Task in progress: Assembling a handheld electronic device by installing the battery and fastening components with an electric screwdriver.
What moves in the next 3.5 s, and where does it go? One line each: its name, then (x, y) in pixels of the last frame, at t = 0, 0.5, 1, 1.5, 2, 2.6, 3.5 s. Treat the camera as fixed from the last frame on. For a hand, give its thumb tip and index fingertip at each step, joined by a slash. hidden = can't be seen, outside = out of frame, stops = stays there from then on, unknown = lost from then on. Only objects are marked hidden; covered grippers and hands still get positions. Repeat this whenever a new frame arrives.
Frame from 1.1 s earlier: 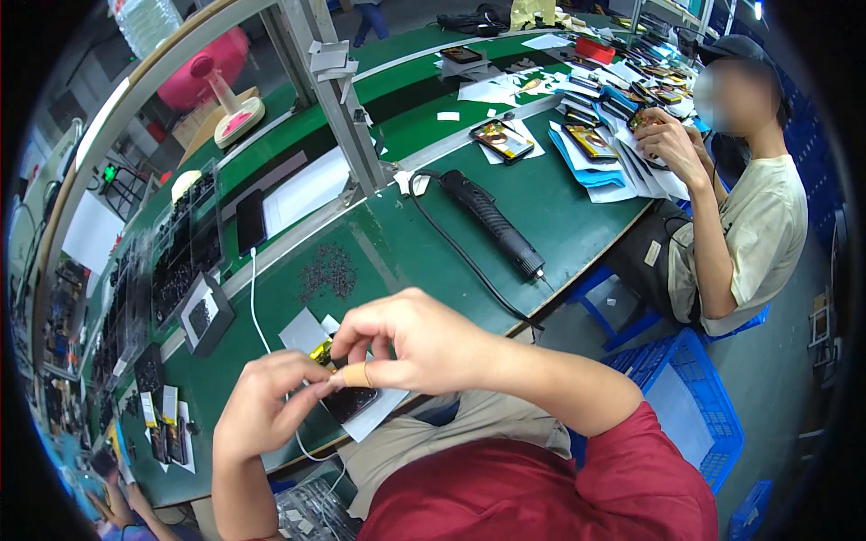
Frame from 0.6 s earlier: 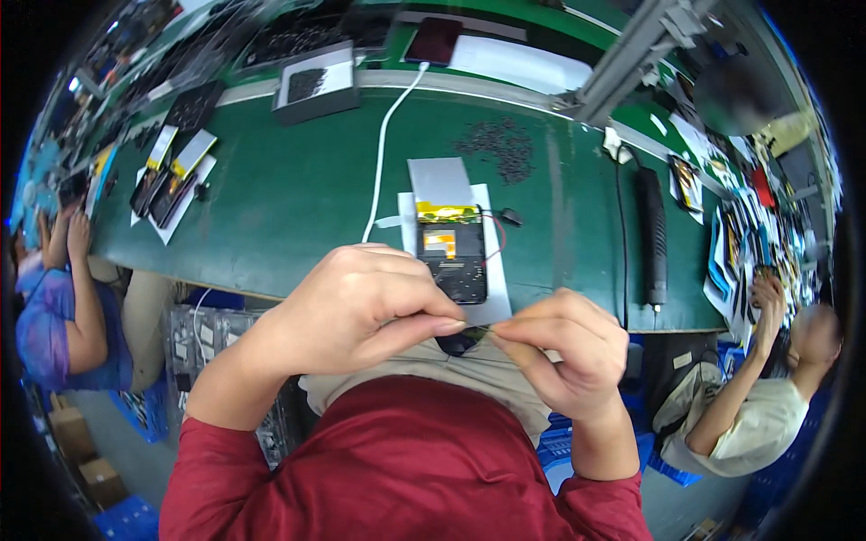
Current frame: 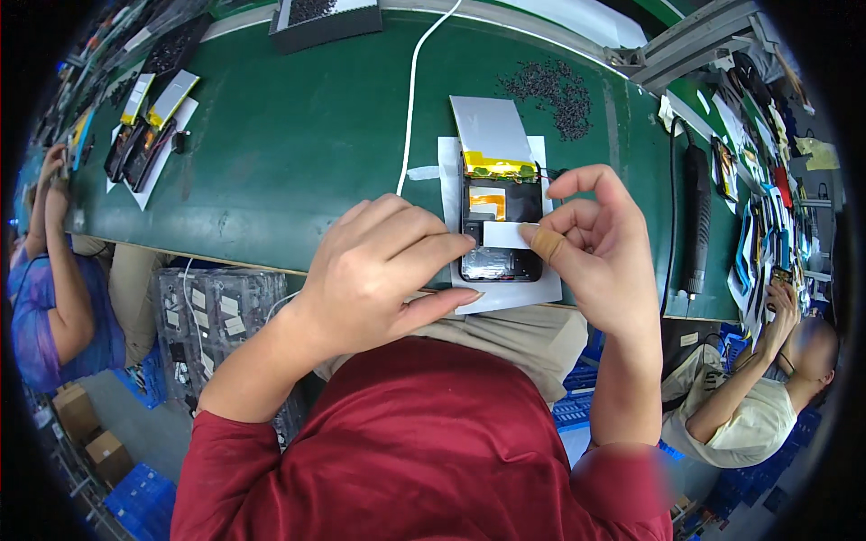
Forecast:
silver battery with yellow tape: (492, 137) (492, 137) (492, 137) (492, 137) (495, 135) (517, 240) (476, 193)
left hand: (452, 294)/(460, 245) (449, 303)/(473, 254) (449, 309)/(477, 257) (446, 306)/(478, 253) (474, 183)/(477, 108) (483, 263)/(505, 214) (409, 234)/(422, 202)
right hand: (524, 231)/(548, 192) (519, 240)/(546, 209) (521, 245)/(545, 221) (538, 244)/(560, 216) (509, 271)/(547, 223) (500, 273)/(545, 219) (457, 244)/(490, 195)

